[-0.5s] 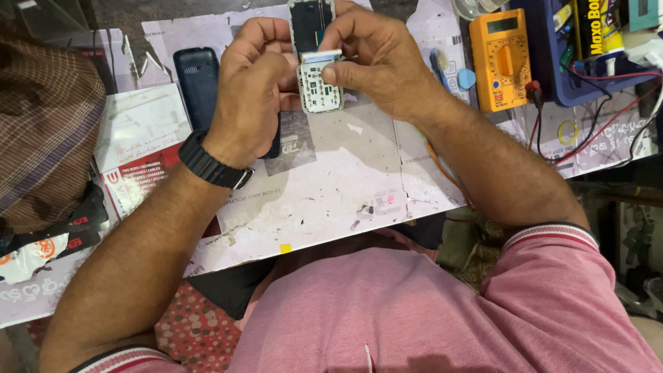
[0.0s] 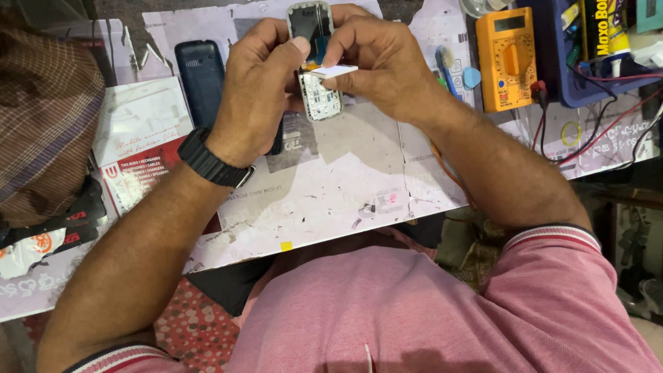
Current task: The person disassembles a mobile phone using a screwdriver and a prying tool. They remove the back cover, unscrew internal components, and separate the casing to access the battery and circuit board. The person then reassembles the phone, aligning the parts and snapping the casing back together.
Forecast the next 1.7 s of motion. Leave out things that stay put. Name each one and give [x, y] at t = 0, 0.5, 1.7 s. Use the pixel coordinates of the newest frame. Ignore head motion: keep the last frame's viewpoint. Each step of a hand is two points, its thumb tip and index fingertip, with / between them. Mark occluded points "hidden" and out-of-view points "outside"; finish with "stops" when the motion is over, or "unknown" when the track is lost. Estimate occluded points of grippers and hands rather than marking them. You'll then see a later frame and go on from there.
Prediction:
small white-backed LCD screen: [334, 72] [327, 80] [327, 87]
left hand: [299, 45]/[308, 46] [297, 45]/[297, 54] [299, 60]/[300, 5]
right hand: [324, 84]/[330, 70] [323, 91]/[326, 66] [329, 100]/[327, 51]

